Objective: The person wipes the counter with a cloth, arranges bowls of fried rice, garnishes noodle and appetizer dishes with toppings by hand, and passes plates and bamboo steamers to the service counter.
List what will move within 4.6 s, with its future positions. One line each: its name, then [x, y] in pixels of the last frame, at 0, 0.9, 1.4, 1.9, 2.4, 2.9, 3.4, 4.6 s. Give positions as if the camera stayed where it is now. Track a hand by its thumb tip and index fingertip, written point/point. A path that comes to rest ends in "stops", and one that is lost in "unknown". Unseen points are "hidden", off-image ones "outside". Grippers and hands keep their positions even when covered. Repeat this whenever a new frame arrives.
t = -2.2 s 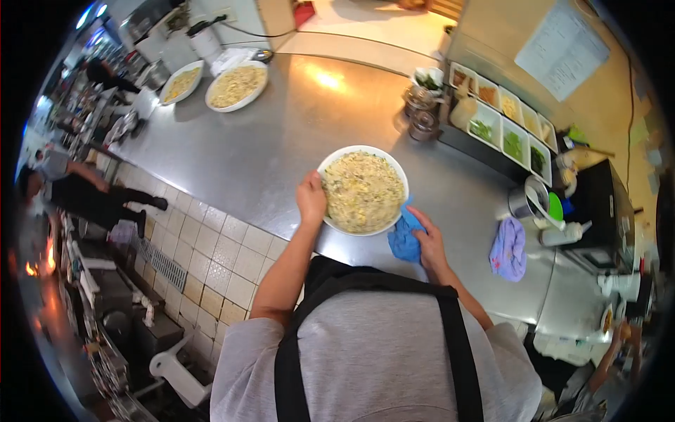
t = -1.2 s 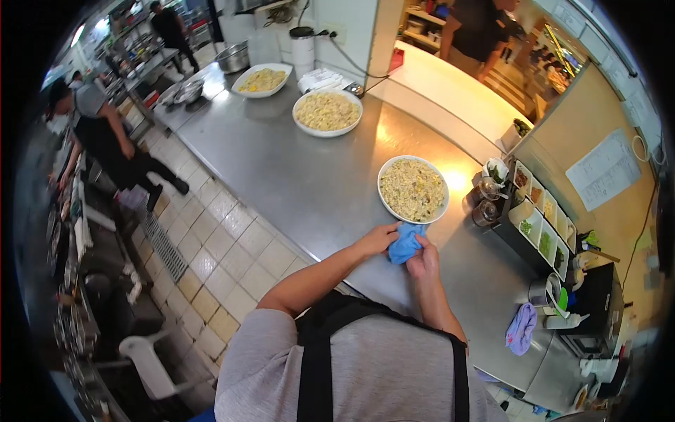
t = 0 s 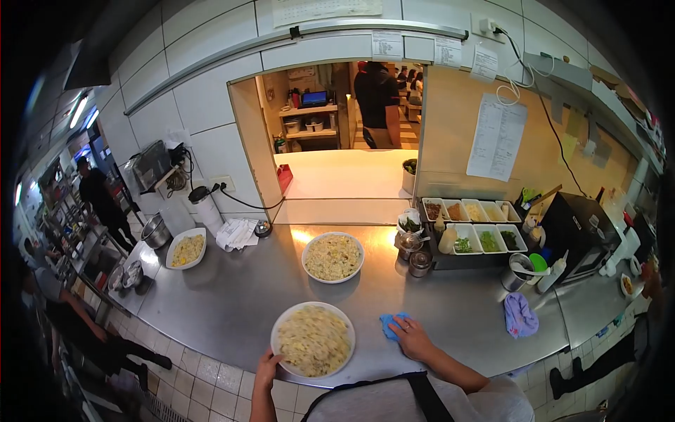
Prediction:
round white bowl of fried rice: [333, 257] [333, 257] [333, 257] [333, 257] [333, 257] [314, 261] [302, 259] [302, 259]
large round white bowl of fried rice: [313, 340] [374, 338] [387, 316] [375, 324] [291, 328] [269, 325] [269, 316] [269, 316]
blue cloth: [393, 325] [416, 342] [426, 306] [416, 358] [417, 319] stops
left hand: [280, 359]/[278, 346] [333, 325]/[334, 321] [353, 327]/[359, 333] [352, 348]/[350, 343] [278, 358]/[278, 351] [253, 353]/[253, 346] [217, 354]/[209, 353] [378, 394]/[380, 405]
right hand: [403, 336]/[392, 324] [417, 338]/[415, 325] [425, 298]/[419, 294] [421, 346]/[414, 339] [367, 273]/[370, 265] [333, 271]/[334, 260] [338, 333]/[331, 335] [377, 418]/[374, 413]

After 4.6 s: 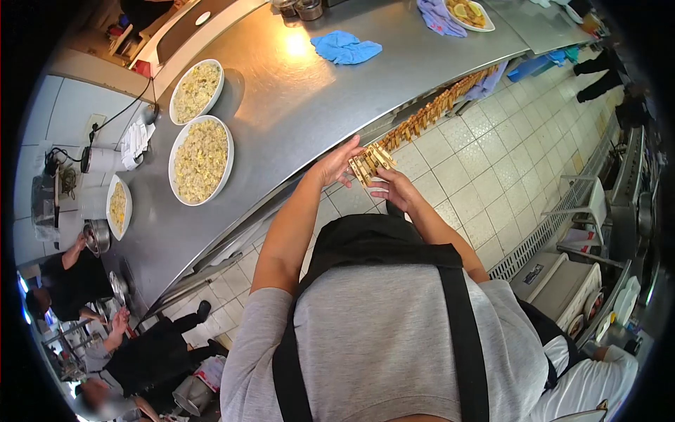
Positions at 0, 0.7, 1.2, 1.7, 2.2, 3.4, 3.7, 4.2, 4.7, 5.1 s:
blue cloth: [345, 47] [345, 47] [345, 47] [345, 47] [345, 47] [345, 47] [345, 47] [345, 47] [345, 47] [387, 18]
wooden clothespin: hidden hidden [405, 153] [206, 94] hidden hidden [173, 140] [167, 140] stops
left hand: [358, 136]/[372, 154] [355, 139]/[372, 156] [357, 143]/[367, 151] [295, 167]/[304, 161] [212, 188]/[215, 187] [211, 186]/[212, 184] [209, 186]/[211, 184] [206, 185]/[214, 180] [314, 86]/[295, 88] [384, 17]/[370, 12]
right hand: [380, 169]/[373, 168] [383, 158]/[366, 157] [417, 157]/[414, 158] [208, 90]/[209, 84] [213, 65]/[218, 67] [159, 116]/[162, 116] [162, 140]/[159, 133] outside [490, 25]/[483, 19] [495, 29]/[482, 17]

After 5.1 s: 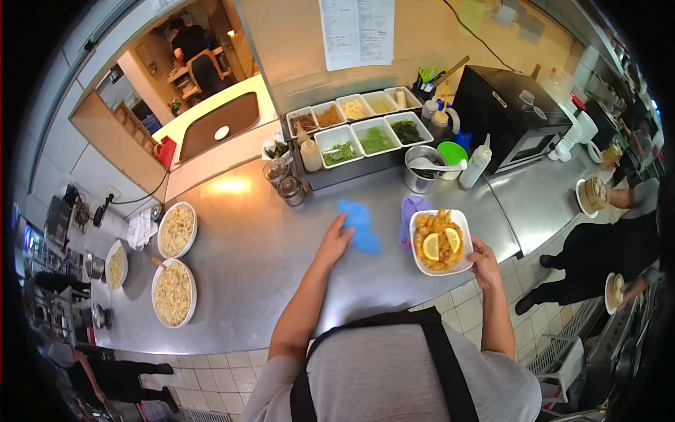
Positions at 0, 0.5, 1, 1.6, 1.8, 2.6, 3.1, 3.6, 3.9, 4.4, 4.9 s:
blue cloth: [359, 226] [379, 213] stops
square white dish of fried food with lemon: [441, 242] [355, 264] [332, 261] [299, 259] [301, 257] [305, 246] stops
left hand: [351, 230]/[343, 215] [323, 252]/[327, 238] [305, 252]/[314, 237] [264, 276]/[265, 265] [273, 270]/[267, 256] [218, 360]/[206, 363] [280, 336]/[275, 327] [311, 358]/[314, 341] [311, 363]/[314, 349] [307, 356]/[313, 356] [304, 353]/[311, 349]
right hand: [468, 257]/[462, 235] [382, 283]/[384, 255] [354, 286]/[361, 250] [339, 269]/[337, 255] [336, 269]/[336, 249] [338, 265]/[344, 272] [337, 305]/[342, 306] [317, 374]/[315, 365] [341, 354]/[344, 343] [345, 344]/[346, 335] [331, 365]/[335, 352]

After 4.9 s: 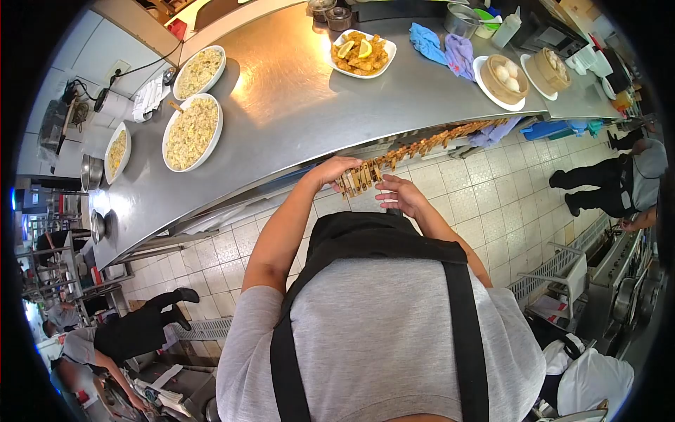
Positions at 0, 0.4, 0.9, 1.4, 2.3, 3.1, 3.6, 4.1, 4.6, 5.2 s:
square white dish of fried food with lemon: [361, 54] [361, 54] [361, 54] [361, 54] [361, 54] [361, 54] [361, 54] [361, 54] [362, 54] [342, 52]
wooden clothespin: hidden hidden [373, 176] hidden hidden [196, 29] [209, 21] [377, 18] [315, 22] [315, 22]
left hand: [361, 160]/[363, 165] [360, 162]/[365, 168] [363, 169]/[365, 166] [345, 185]/[344, 162] [177, 171]/[181, 165] [166, 173]/[163, 179] [164, 178]/[162, 177] [135, 158]/[135, 152] [325, 60]/[324, 60] [320, 70]/[316, 61]
right hand: [385, 183]/[384, 177] [374, 185]/[373, 185] [376, 185]/[376, 187] [385, 190]/[386, 183] [211, 46]/[217, 56] [189, 23]/[191, 25] [200, 10]/[202, 15] [386, 12]/[390, 18] [501, 35]/[501, 34] [525, 99]/[523, 96]

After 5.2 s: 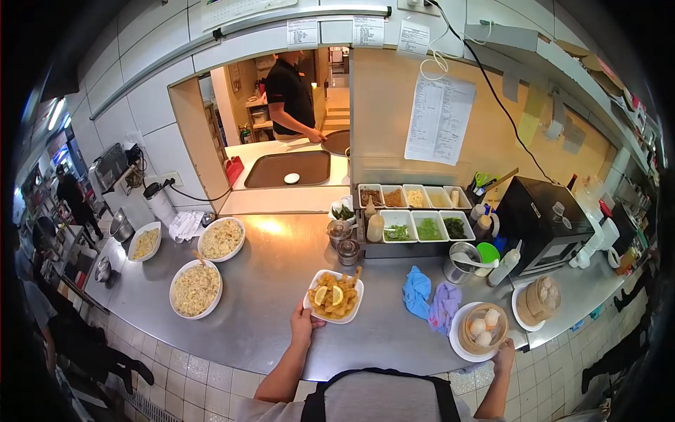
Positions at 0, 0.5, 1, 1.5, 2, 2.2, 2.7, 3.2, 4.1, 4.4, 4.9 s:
square white dish of fried food with lemon: [333, 295] [304, 286] stops
bamboo steamer of three dumplings on a plate: [482, 329] [455, 345] [376, 324] [356, 307] stops
squeeze bottle of tan sauce: [374, 227] [374, 227] [374, 227] [374, 227] [379, 217] [364, 255] [406, 283] [392, 295] [374, 226] stops
left hand: [309, 308]/[310, 297] [284, 302]/[282, 293] [284, 302]/[282, 292] [286, 301]/[285, 294] [285, 301]/[284, 293] [286, 301]/[285, 293] [285, 302]/[283, 295] [337, 312]/[329, 302] [254, 312]/[246, 307] [249, 320]/[234, 312] [249, 319]/[234, 312]
right hand: [502, 342]/[501, 338] [484, 351]/[484, 346] [409, 322]/[407, 319] [386, 249]/[400, 233] [369, 221]/[384, 209] [366, 271]/[366, 245] [378, 294]/[377, 289] [375, 302]/[377, 282] [372, 180]/[379, 161] [360, 72]/[361, 57] [360, 57]/[361, 46]

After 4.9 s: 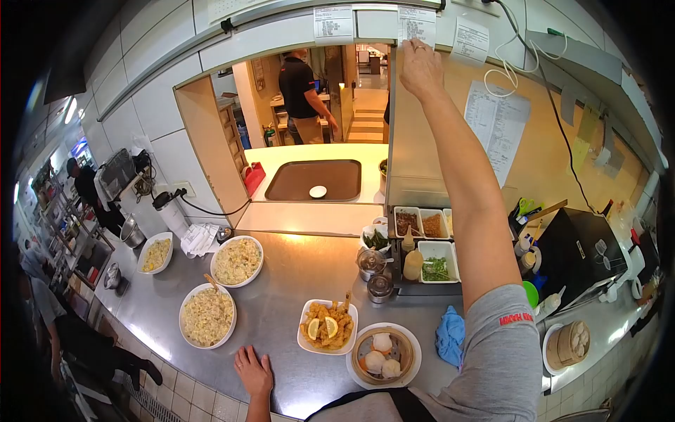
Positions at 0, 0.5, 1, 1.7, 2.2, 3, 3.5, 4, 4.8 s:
square white dish of fried food with lemon: [327, 327] [327, 327] [327, 327] [327, 327] [292, 279] [284, 215] [272, 214] stops
bamboo steamer of three dumplings on a plate: [383, 356] [383, 356] [383, 356] [383, 354] [329, 334] [327, 225] [315, 216] stops
left hand: [265, 358]/[249, 349] [265, 358]/[249, 348] [264, 358]/[249, 349] [308, 340]/[309, 331] [270, 288]/[277, 282] [273, 224]/[272, 219] [267, 229]/[264, 223] [252, 268]/[257, 251] [469, 367]/[475, 357]
right hand: [409, 58]/[409, 44] [408, 52]/[408, 39] [409, 97]/[403, 84] [413, 361]/[417, 352] [355, 348]/[361, 340] [338, 243]/[344, 241] [317, 261]/[315, 258] [441, 363]/[436, 365] [592, 346]/[581, 341]

